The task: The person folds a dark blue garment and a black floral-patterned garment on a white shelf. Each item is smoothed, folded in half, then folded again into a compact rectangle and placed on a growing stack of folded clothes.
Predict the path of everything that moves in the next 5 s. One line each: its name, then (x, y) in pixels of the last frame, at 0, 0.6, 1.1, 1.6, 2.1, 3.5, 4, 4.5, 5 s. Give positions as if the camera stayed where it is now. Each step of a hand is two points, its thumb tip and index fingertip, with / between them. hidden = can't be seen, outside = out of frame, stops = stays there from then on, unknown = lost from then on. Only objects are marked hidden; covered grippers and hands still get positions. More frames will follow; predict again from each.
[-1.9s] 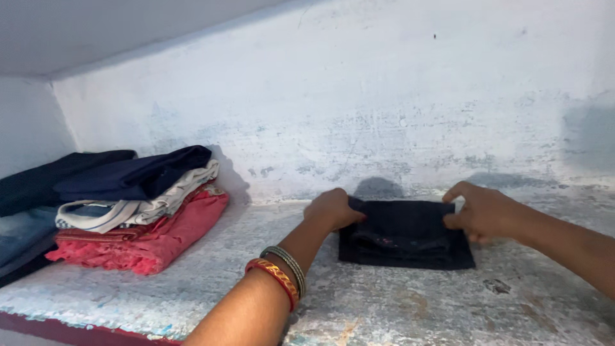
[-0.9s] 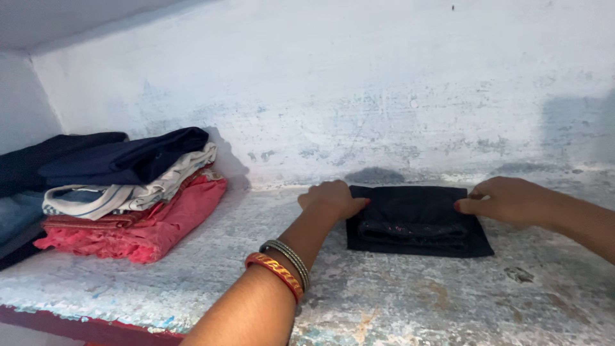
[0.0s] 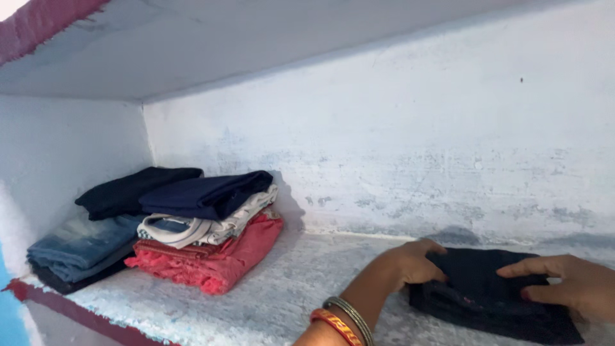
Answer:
folded dark blue garment: (485, 291) (348, 195) (211, 149) (215, 184) (218, 174) stops
left hand: (447, 283)/(444, 254) (318, 172)/(323, 162) (188, 135)/(196, 129) (201, 172)/(197, 161) (319, 199)/(323, 181) outside/(508, 333) outside outside outside
right hand: (519, 291)/(509, 279) (367, 180)/(365, 172) (231, 148)/(234, 136) (245, 180)/(249, 174) (324, 199)/(337, 184) outside outside outside outside

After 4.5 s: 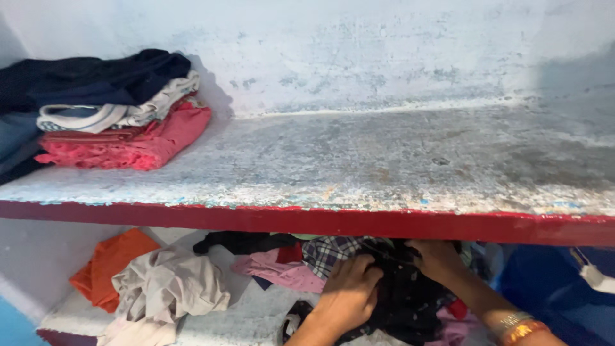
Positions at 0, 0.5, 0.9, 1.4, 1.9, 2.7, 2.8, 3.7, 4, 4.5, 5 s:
black floral-patterned pants: (404, 293) (407, 304) (417, 302) (474, 177) (486, 115) (402, 175) (401, 177) (404, 167) (403, 163) (403, 159) (410, 173)
left hand: (374, 292)/(379, 275) (396, 309)/(395, 257) (422, 291)/(405, 276) (498, 20)/(473, 17) outside/(351, 10) (303, 145)/(305, 135) (301, 147)/(300, 141) (291, 137)/(283, 136) (289, 130)/(285, 131) (288, 119)/(289, 124) (302, 114)/(284, 107)
right hand: (414, 260)/(407, 243) (405, 296)/(395, 289) (446, 310)/(428, 285) (462, 272)/(449, 256) (512, 133)/(499, 130) (488, 153)/(489, 150) (503, 154)/(508, 152) (474, 134)/(482, 134) (464, 144)/(474, 141) (486, 108)/(493, 118) (497, 106)/(487, 92)

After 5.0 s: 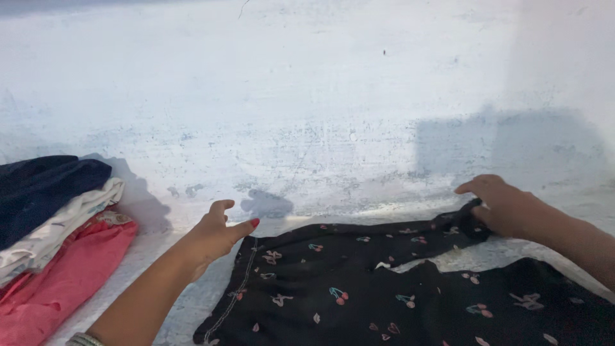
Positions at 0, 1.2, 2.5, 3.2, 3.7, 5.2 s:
black floral-patterned pants: (394, 288) (398, 286) (409, 295) (393, 265) (382, 274) (393, 282)
left hand: (257, 224)/(231, 208) (272, 249)/(254, 221) (279, 250)/(276, 247) (252, 255)/(260, 244) (271, 332)/(275, 317) (241, 257)/(227, 243)
right hand: (473, 207)/(458, 189) (490, 214)/(471, 193) (494, 239)/(494, 240) (526, 240)/(519, 231) (518, 275)/(517, 263) (514, 228)/(506, 225)

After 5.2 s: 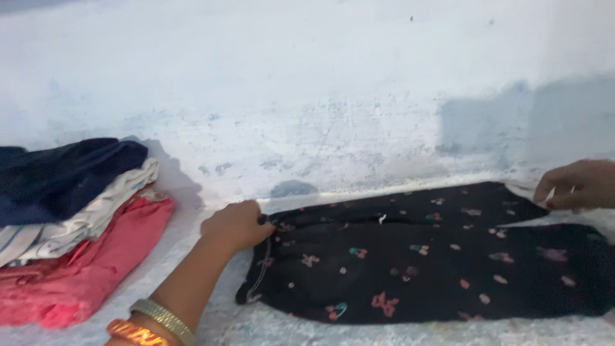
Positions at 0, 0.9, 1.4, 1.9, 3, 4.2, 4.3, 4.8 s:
black floral-patterned pants: (418, 258) (416, 257) (425, 249) (434, 250) (422, 254) (418, 259) stops
left hand: (271, 231)/(257, 219) (289, 239)/(292, 231) (348, 238)/(346, 227) (373, 264)/(355, 218) (355, 259)/(346, 219) (349, 264)/(339, 223) (350, 265)/(339, 224) (330, 243)/(315, 213)
right hand: (550, 206)/(541, 203) (564, 198)/(547, 199) (545, 174)/(538, 175) (589, 218)/(586, 195) (413, 238)/(415, 229) (404, 261)/(385, 239) (405, 260)/(383, 226) (401, 247)/(383, 216)

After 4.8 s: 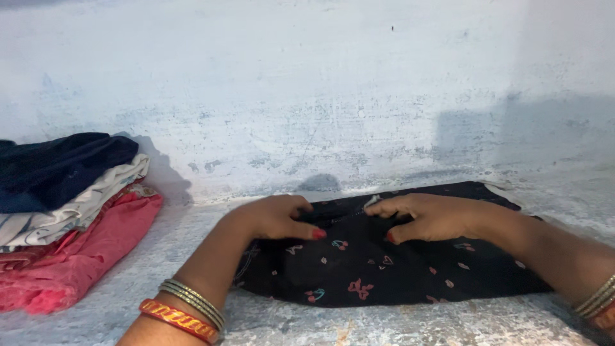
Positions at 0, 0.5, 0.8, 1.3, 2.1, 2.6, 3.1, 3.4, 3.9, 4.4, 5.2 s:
black floral-patterned pants: (402, 250) (400, 251) (399, 253) (406, 249) (393, 241) (391, 217) (393, 235) (400, 242) (409, 248) (417, 248) (398, 246)
left hand: (318, 236)/(304, 209) (274, 231)/(249, 223) (280, 234)/(255, 210) (275, 228)/(286, 210) (258, 219)/(262, 210) (277, 169)/(276, 152) (267, 207)/(266, 199) (320, 194)/(314, 167) (352, 220)/(349, 217) (347, 235)/(337, 239) (311, 237)/(310, 233)
right hand: (385, 240)/(369, 212) (375, 227)/(369, 220) (372, 219)/(370, 202) (362, 212)/(351, 211) (373, 209)/(375, 201) (390, 174)/(388, 183) (378, 190)/(379, 191) (365, 205)/(367, 206) (384, 189)/(378, 190) (476, 212)/(466, 210) (455, 223)/(452, 221)

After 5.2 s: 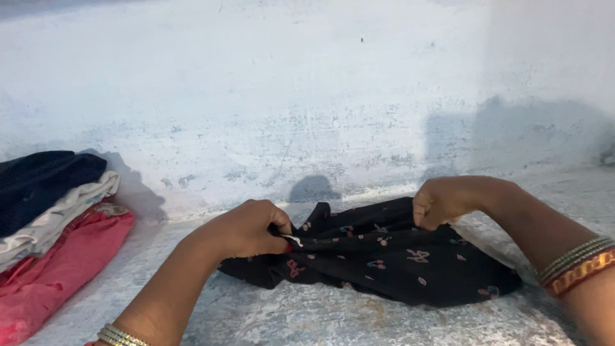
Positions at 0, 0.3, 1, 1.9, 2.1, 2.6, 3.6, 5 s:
black floral-patterned pants: (373, 254) (374, 253) (377, 257) (374, 258) (373, 260) (372, 258) (334, 197) (330, 205)
left hand: (283, 249)/(284, 245) (287, 247)/(281, 247) (286, 248)/(285, 243) (283, 236)/(281, 234) (284, 237)/(282, 238) (282, 231)/(282, 236) (256, 163)/(259, 172) (249, 153)/(248, 164)
right hand: (429, 228)/(427, 226) (456, 239)/(444, 233) (452, 231)/(433, 222) (429, 224)/(433, 214) (426, 203)/(418, 194) (447, 215)/(436, 223) (429, 156)/(430, 156) (441, 153)/(429, 149)

